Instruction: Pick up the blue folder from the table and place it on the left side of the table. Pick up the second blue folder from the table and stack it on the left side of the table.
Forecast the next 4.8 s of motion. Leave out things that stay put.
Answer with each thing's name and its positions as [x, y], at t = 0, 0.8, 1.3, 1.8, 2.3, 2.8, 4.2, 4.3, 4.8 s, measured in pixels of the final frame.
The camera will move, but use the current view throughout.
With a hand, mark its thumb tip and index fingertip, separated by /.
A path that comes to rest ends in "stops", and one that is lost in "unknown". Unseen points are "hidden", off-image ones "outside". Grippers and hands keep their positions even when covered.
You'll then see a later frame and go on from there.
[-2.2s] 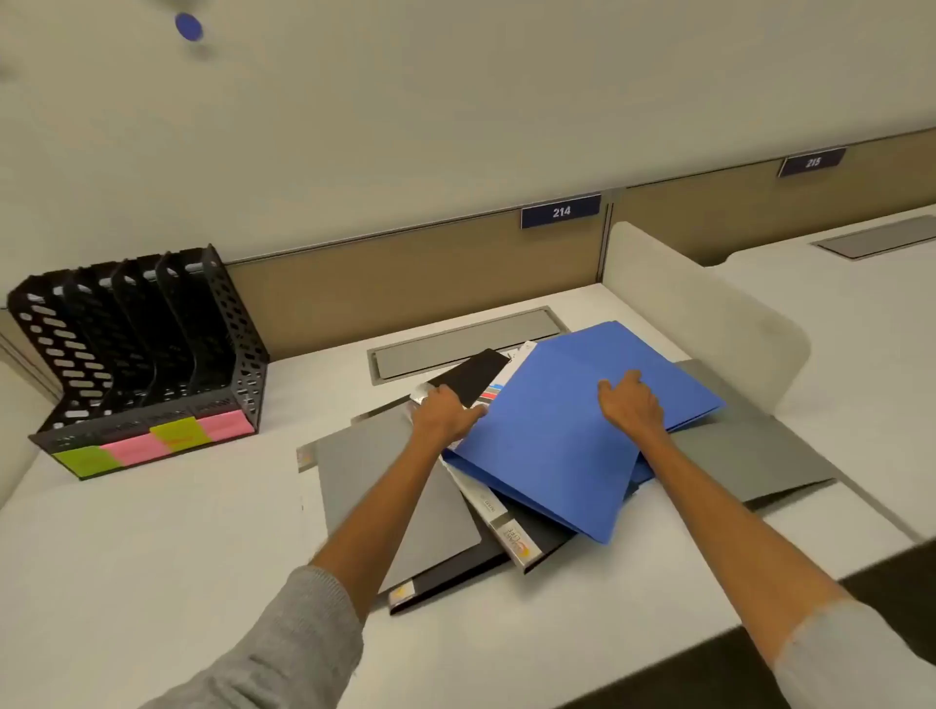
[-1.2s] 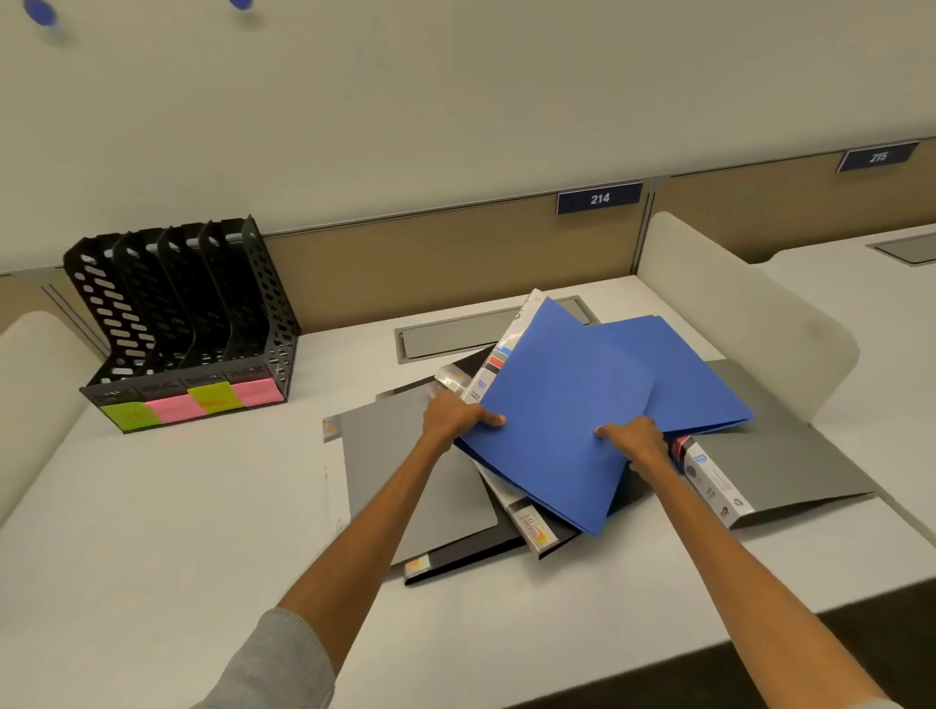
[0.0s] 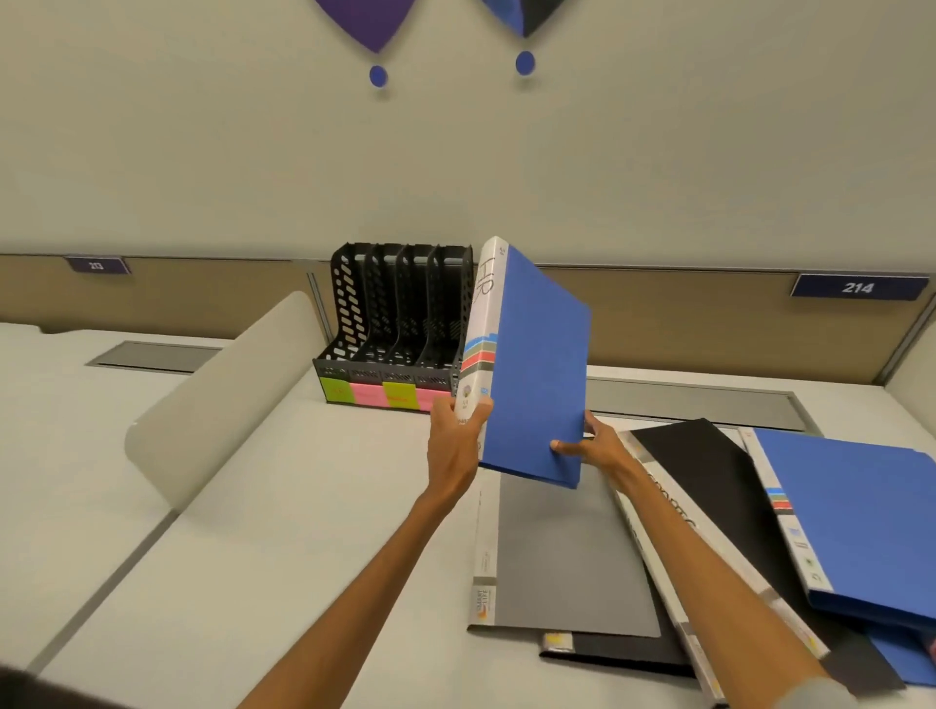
blue folder: [529, 365] [406, 383] [322, 454] [294, 480] [296, 479] [312, 461] stops
blue folder: [863, 519] [863, 519] [863, 519] [863, 519] [863, 519] [863, 519] [863, 519] [863, 519] [916, 523]
left hand: [485, 398]/[465, 403] [325, 410]/[316, 421] [219, 465]/[205, 503] [187, 484]/[183, 514] [178, 487]/[182, 495] [254, 475]/[260, 479] [769, 514]/[724, 502] [792, 526]/[739, 535] [839, 562]/[775, 544]
right hand: [549, 445]/[570, 414] [422, 447]/[452, 426] [329, 494]/[371, 470] [285, 514]/[337, 494] [280, 516]/[326, 499] [340, 492]/[362, 485] [913, 550]/outside outside outside

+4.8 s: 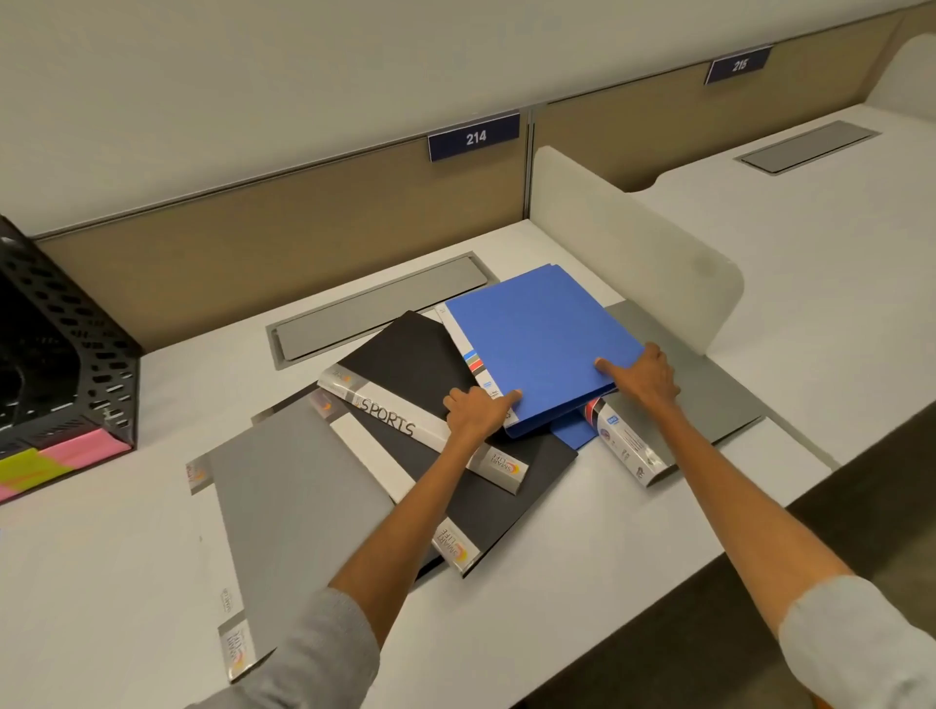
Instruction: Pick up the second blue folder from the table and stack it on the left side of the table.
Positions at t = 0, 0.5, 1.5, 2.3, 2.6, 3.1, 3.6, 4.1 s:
blue folder: [541, 339] [521, 321] [377, 250] [365, 297] [269, 336] [11, 449] outside outside
left hand: [518, 391]/[482, 398] [509, 358]/[464, 340] [437, 295]/[365, 271] [319, 353]/[308, 344] [220, 445]/[203, 422] outside outside outside
right hand: [598, 362]/[646, 349] [583, 371]/[599, 382] [444, 362]/[443, 375] [451, 345]/[469, 336] [370, 370]/[396, 346] [143, 486]/[180, 432] outside/[14, 598] outside

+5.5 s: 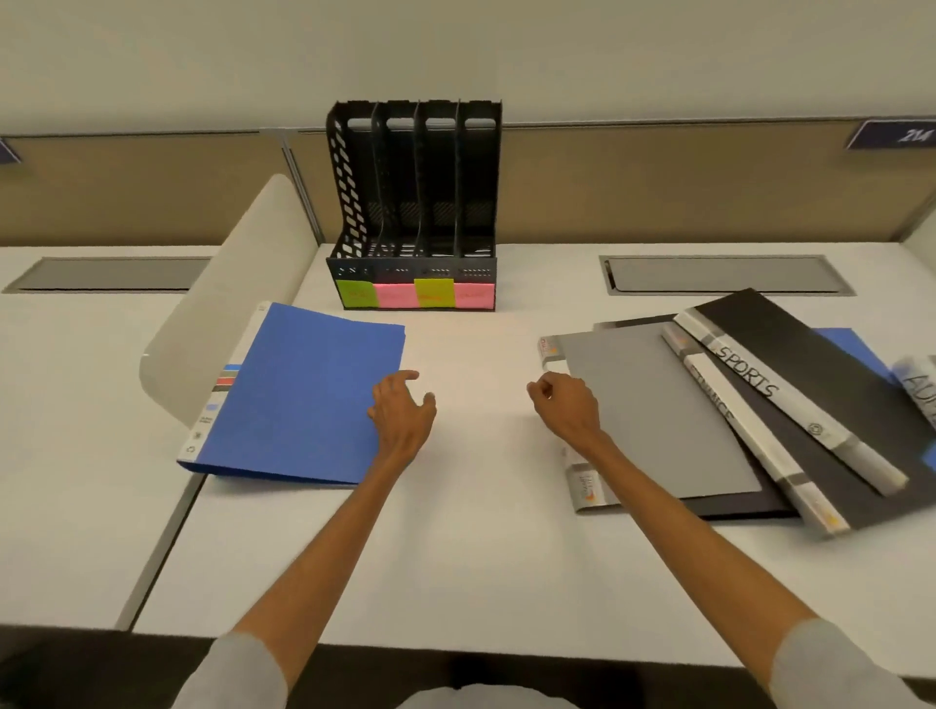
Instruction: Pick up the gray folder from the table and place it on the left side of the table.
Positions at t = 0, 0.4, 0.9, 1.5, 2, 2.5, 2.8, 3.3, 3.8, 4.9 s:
gray SPORTS folder: [651, 412] [651, 412] [657, 408] [653, 342] [672, 228] [651, 228] [574, 283] [497, 350] [471, 377] [465, 396]
left hand: [427, 397]/[416, 379] [580, 421]/[555, 445] [655, 432]/[595, 414] [654, 347]/[647, 325] [728, 242]/[669, 221] [686, 231]/[653, 219] [546, 318]/[522, 302] [449, 397]/[440, 394] [411, 410]/[397, 414] [406, 425]/[391, 399]
right hand: [536, 386]/[540, 404] [659, 412]/[664, 405] [689, 432]/[695, 413] [682, 373]/[695, 361] [683, 292]/[662, 300] [666, 285]/[663, 294] [604, 326]/[640, 325] [532, 374]/[575, 365] [493, 418]/[544, 402] [489, 430]/[527, 407]

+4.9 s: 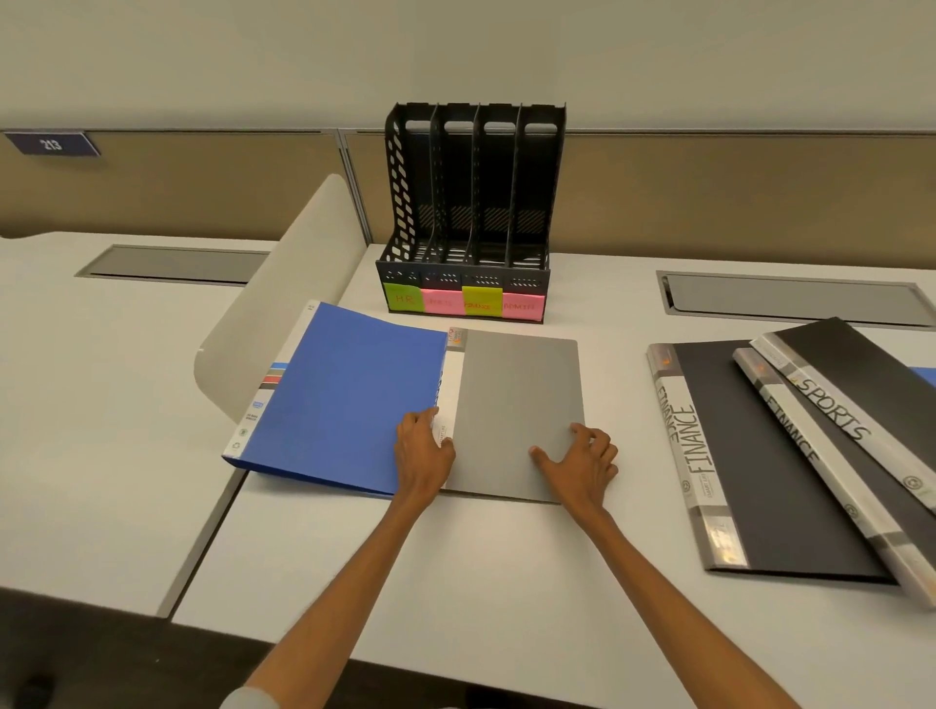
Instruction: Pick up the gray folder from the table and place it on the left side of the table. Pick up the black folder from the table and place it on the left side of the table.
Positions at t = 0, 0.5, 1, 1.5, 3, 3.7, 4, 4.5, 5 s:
black SPORTS folder: [866, 398] [866, 398] [866, 398] [890, 419] [858, 364] [835, 283] [816, 283] [661, 323] [538, 359]
left hand: [447, 439]/[433, 410] [521, 415]/[517, 397] [718, 416]/[718, 402] [902, 465]/[879, 444] [874, 383]/[866, 366] outside [903, 351]/[886, 313] [623, 366]/[608, 343] [469, 413]/[465, 397]
right hand: [533, 451]/[574, 430] [605, 422]/[638, 408] [853, 426]/[866, 420] outside outside [873, 402]/[851, 405] [848, 400]/[837, 398] [716, 402]/[741, 392] [589, 433]/[623, 422]

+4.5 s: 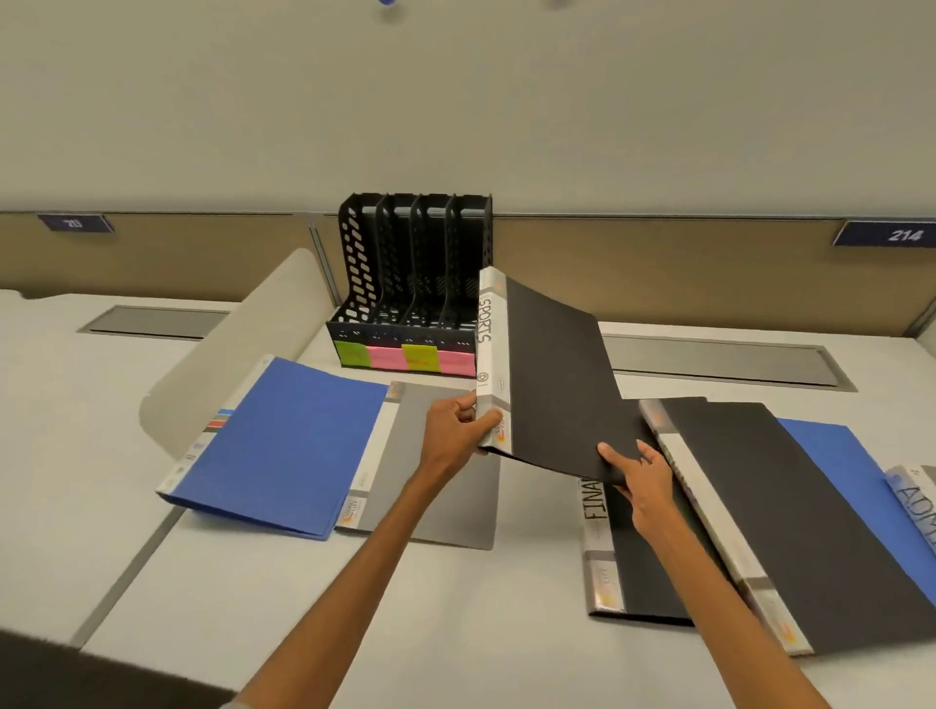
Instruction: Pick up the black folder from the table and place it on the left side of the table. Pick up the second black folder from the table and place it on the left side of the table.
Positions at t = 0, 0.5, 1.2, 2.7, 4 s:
black SPORTS folder: [556, 377] [449, 408] [429, 452] stops
black FINANCE folder: [636, 548] [636, 548] [636, 548] [636, 548] [735, 368]
left hand: [497, 412]/[490, 393] [375, 454]/[376, 440] [356, 487]/[355, 477] [586, 498]/[541, 510] [760, 382]/[714, 348]
right hand: [598, 449]/[631, 442] [490, 477]/[525, 468] [468, 505]/[509, 503] [666, 510]/[687, 494] [759, 431]/[734, 434]

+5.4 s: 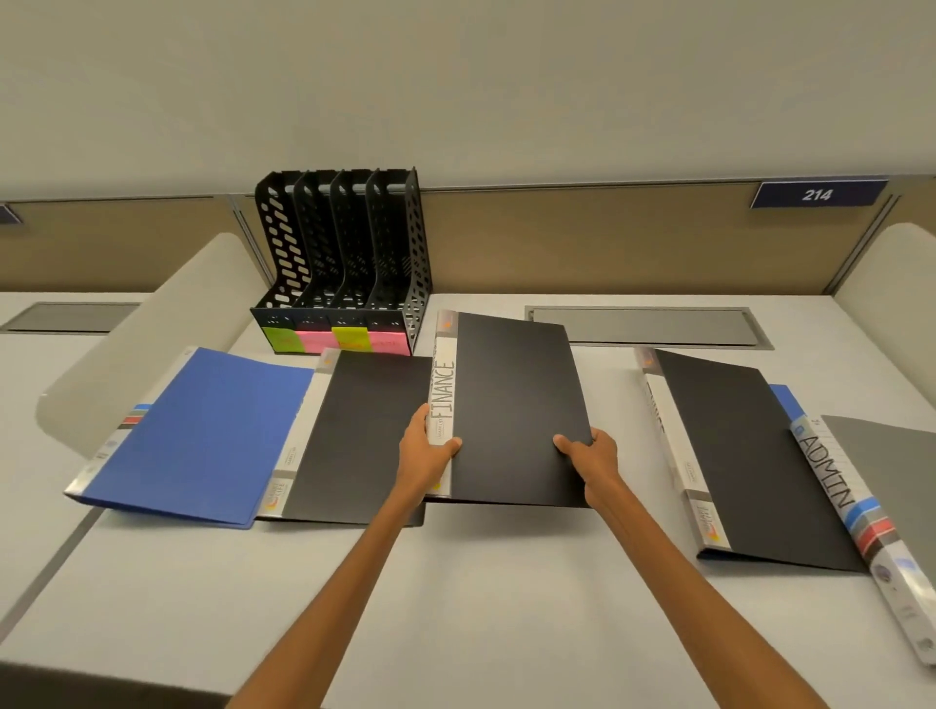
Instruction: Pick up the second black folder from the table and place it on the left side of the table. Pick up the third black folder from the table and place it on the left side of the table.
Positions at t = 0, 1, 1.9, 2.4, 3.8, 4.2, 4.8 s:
black FINANCE folder: [509, 409] [492, 438] [487, 444] stops
black FINANCE folder: [746, 456] [746, 456] [746, 456] [716, 445] [678, 321] [640, 312] [593, 324]
left hand: [460, 441]/[441, 408] [442, 469]/[425, 441] [636, 448]/[616, 435] [723, 510]/[671, 488] [692, 418]/[661, 401] [661, 402]/[624, 397] [539, 407]/[519, 390]
right hand: [556, 437]/[574, 432] [536, 473]/[556, 453] [709, 451]/[715, 444] [766, 516]/[810, 515] [684, 420]/[693, 413] [652, 408]/[666, 403] [608, 412]/[641, 401]

